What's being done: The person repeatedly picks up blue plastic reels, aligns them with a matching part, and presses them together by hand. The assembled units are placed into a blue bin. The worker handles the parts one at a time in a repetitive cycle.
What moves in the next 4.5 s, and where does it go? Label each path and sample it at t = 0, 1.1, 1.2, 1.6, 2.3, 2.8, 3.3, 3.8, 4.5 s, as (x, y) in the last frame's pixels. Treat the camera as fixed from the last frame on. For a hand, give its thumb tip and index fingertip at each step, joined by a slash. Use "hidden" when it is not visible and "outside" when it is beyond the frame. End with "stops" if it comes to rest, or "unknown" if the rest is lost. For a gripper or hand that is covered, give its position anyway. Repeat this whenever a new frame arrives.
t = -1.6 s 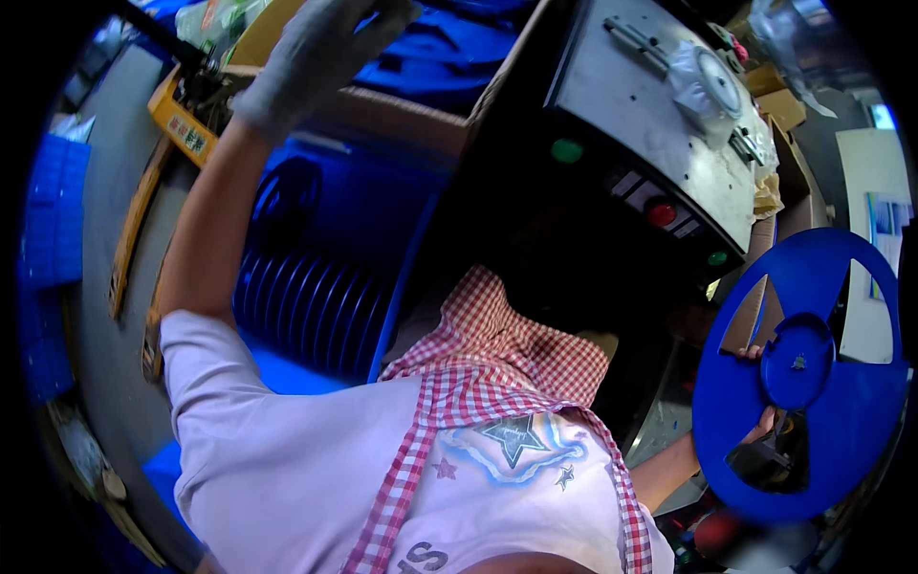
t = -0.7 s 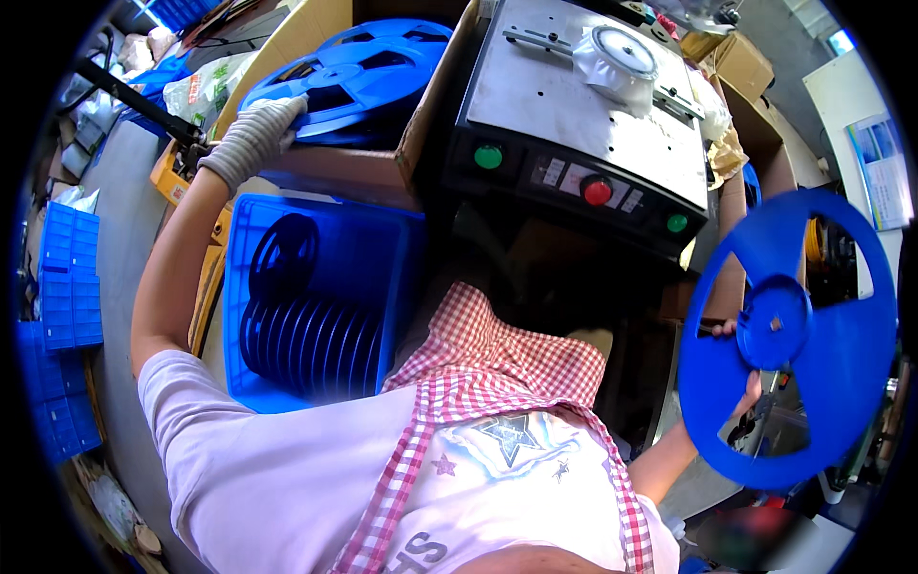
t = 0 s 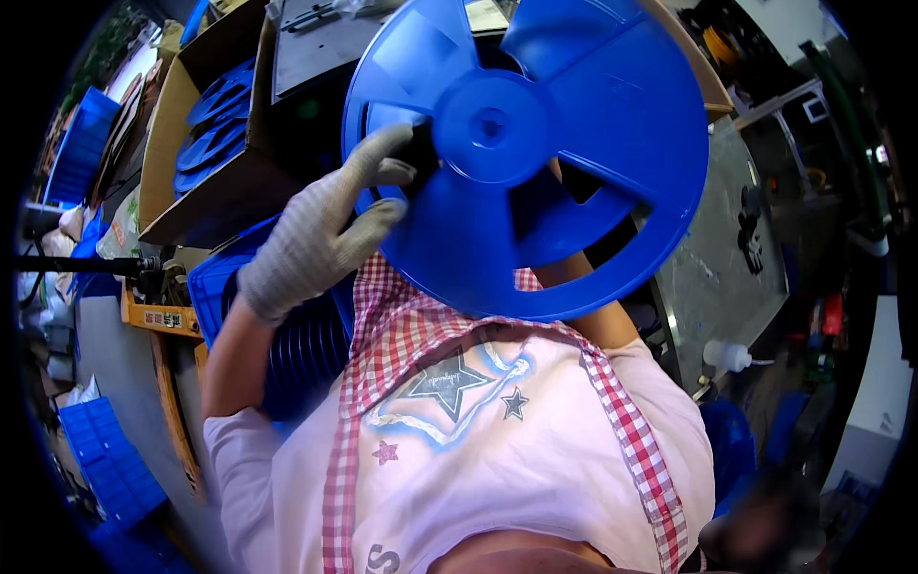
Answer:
blue reel half with raised hub: (552, 208) (459, 107) (457, 105) (468, 98) (454, 99) (441, 98) (360, 82) outside outside
flat blue reel half: (492, 129) (368, 135) (362, 133) (364, 130) (360, 131) (352, 131) (323, 121) (357, 9) (360, 15)
left hand: (408, 221)/(406, 134) (407, 152)/(370, 98) (405, 153)/(372, 97) (405, 147)/(372, 92) (399, 147)/(373, 96) (397, 146)/(368, 95) (358, 137)/(369, 111) (276, 30)/(285, 16) (296, 121)/(262, 79)
right hand: (564, 156)/(479, 148) (431, 138)/(419, 88) (431, 136)/(422, 87) (433, 132)/(427, 81) (423, 136)/(415, 87) (413, 136)/(405, 90) (383, 124)/(389, 55) outside (491, 48)/outside

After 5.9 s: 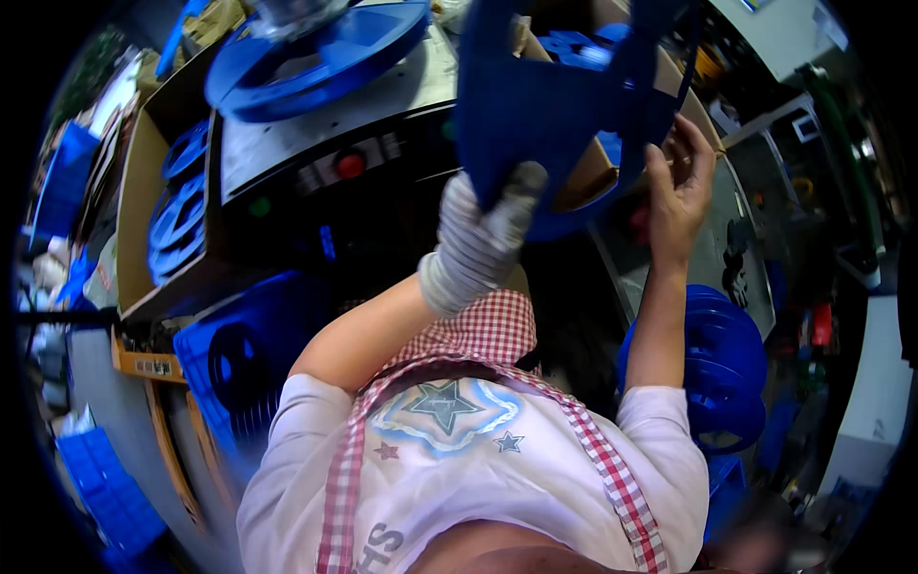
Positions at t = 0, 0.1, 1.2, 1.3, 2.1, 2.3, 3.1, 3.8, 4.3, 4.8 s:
blue reel half with raised hub: (316, 47) (316, 47) (178, 406) (178, 428) (192, 381) (192, 381) hidden hidden hidden hidden
flat blue reel half: (321, 79) (321, 79) (195, 410) (195, 431) (202, 386) (202, 386) hidden hidden hidden hidden
blue reel half with raised hub: (602, 93) (679, 149) hidden hidden hidden hidden (404, 217) (408, 246) (363, 253) (376, 245)
flat blue reel half: hidden hidden hidden hidden (162, 218) (162, 218) (309, 239) (275, 295) (284, 292) (310, 278)
left hand: (537, 192)/(534, 164) (578, 246)/(599, 190) unknown
right hand: (652, 146)/(675, 114) (685, 178)/(632, 138) unknown

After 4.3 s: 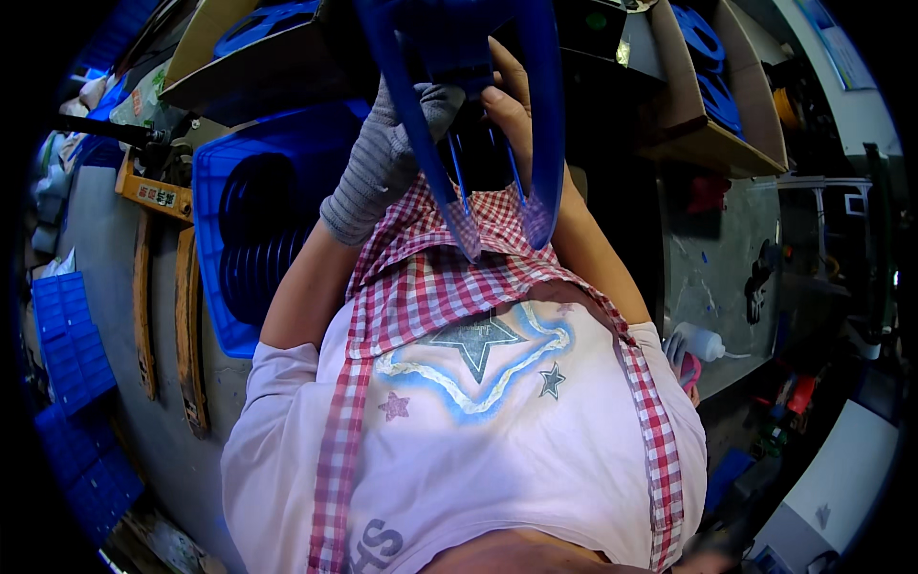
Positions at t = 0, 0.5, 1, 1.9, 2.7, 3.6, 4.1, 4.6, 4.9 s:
blue reel half with raised hub: (516, 65) (529, 66) (473, 24) outside outside outside outside (178, 246) (269, 231)
flat blue reel half: (406, 79) (435, 80) (402, 59) outside outside outside outside (198, 254) (285, 243)
blue reel half with raised hub: hidden hidden hidden hidden (713, 55) (714, 52) (856, 99) (762, 117) (737, 90)
left hand: (434, 115)/(428, 58) (460, 99)/(436, 36) (438, 87)/(451, 43) outside (360, 10)/outside outside outside (147, 223)/(154, 215) (201, 200)/(195, 185)
right hand: (485, 94)/(479, 41) (488, 89)/(483, 40) (500, 71)/(510, 1) outside (662, 11)/(670, 4) (717, 90)/(722, 87) (840, 184)/(807, 166) (857, 272)/(831, 249) (849, 225)/(820, 202)

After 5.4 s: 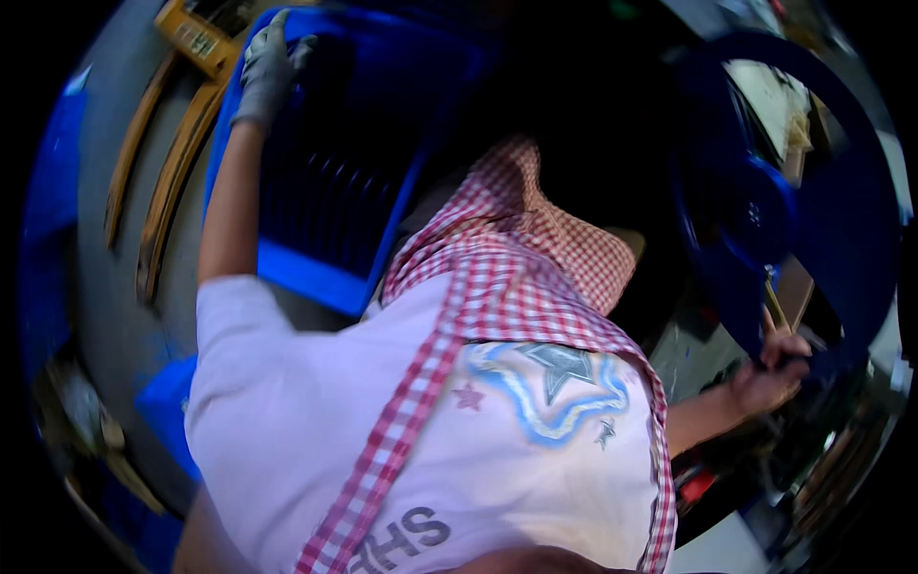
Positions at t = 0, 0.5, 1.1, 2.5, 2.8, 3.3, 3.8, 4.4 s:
blue reel half with raised hub: (327, 100) (320, 41) hidden hidden hidden hidden hidden hidden
flat blue reel half: (333, 115) (321, 58) hidden hidden hidden hidden hidden hidden
blue reel half with raised hub: (760, 212) (696, 266) (780, 297) (798, 233) (799, 227) (795, 217) (790, 123) outside
flat blue reel half: hidden outside outside (808, 216) (805, 214) (793, 197) (736, 93) outside
left hand: (314, 46)/(290, 15) (692, 122)/(704, 90) outside (767, 215)/(772, 105) (768, 214)/(775, 105) (771, 204)/(776, 106) (719, 155)/(739, 123) outside
right hand: (805, 373)/(785, 340) (707, 359)/(674, 271) (761, 377)/(772, 291) (765, 224)/(791, 169) (767, 220)/(790, 162) (761, 211)/(773, 151) (775, 192)/(805, 131) outside

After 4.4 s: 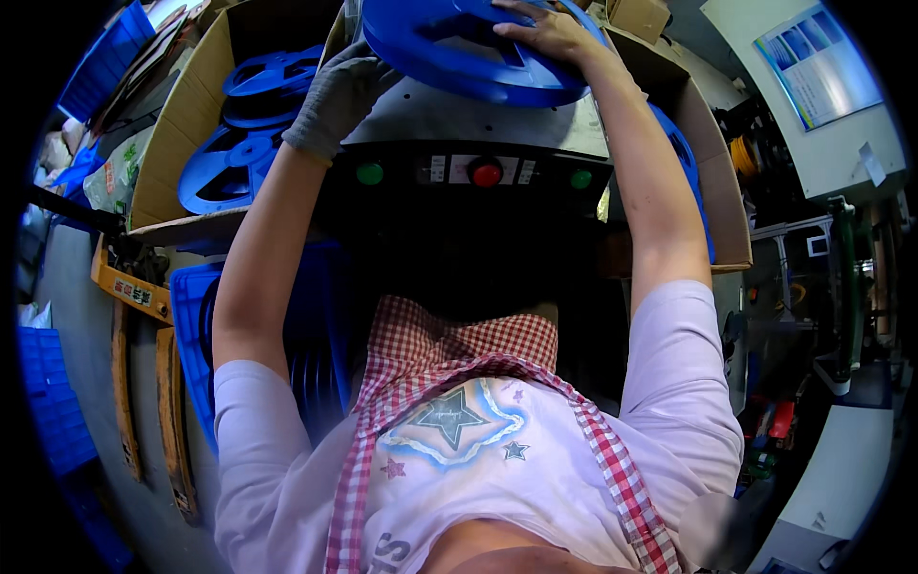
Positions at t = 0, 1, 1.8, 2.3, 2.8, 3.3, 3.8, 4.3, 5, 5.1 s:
blue reel half with raised hub: (480, 29) (498, 30) (498, 30) (503, 34) (189, 402) (252, 318) (229, 345) (229, 345) hidden hidden
flat blue reel half: (473, 60) (485, 63) (485, 63) (508, 55) (204, 404) (262, 329) (235, 358) (235, 358) hidden hidden
blue reel half with raised hub: (668, 151) (661, 147) (758, 226) (717, 353) (707, 326) (686, 301) (735, 316) (714, 297) (614, 295) (586, 271)
flat blue reel half: hidden hidden hidden hidden hidden hidden (215, 184) (139, 168) (497, 231) (479, 240)
left hand: (372, 57)/(389, 33) (339, 183)/(338, 126) (472, 79)/(513, 50) (436, 33)/(445, 15) (141, 317)/(144, 303) (214, 312)/(206, 303) (236, 186)/(214, 175) (121, 206)/(121, 169) (498, 347)/(474, 253) (513, 342)/(479, 243)
right hand: (497, 30)/(504, 2) (660, 129)/(663, 123) (768, 280)/(753, 259) (727, 435)/(702, 358) (716, 401)/(671, 339) (691, 373)/(639, 303) (742, 391)/(703, 311) (739, 376)/(675, 304) (550, 294)/(500, 245) (529, 295)/(530, 227)

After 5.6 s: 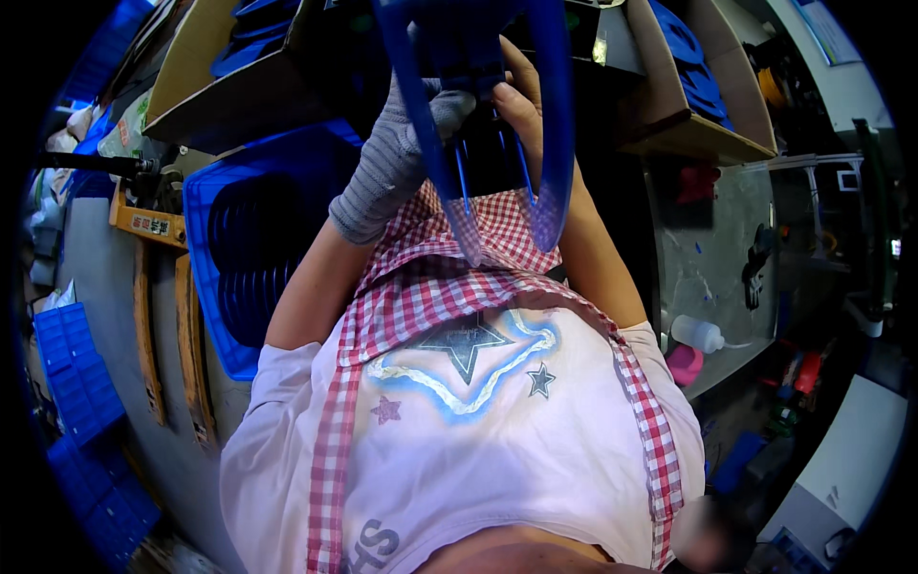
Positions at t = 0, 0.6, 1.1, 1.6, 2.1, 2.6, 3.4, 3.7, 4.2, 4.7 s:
blue reel half with raised hub: (524, 65) (527, 68) (466, 73) outside outside outside outside outside outside hidden
flat blue reel half: (410, 72) (424, 73) (378, 107) outside outside outside outside outside outside hidden
blue reel half with raised hub: hidden hidden hidden hidden hidden (683, 20) (698, 53) (772, 56) (793, 130) (786, 141)
left hand: (465, 106)/(435, 39) (474, 112)/(436, 38) (460, 147)/(442, 66) outside outside (362, 39)/outside outside outside outside unknown
right hand: (496, 91)/(488, 40) (496, 97)/(492, 43) (496, 131)/(509, 46) outside outside (583, 38)/outside (665, 52)/(665, 47) (805, 102)/(797, 92) (828, 253)/(818, 251) (824, 300)/(816, 277)

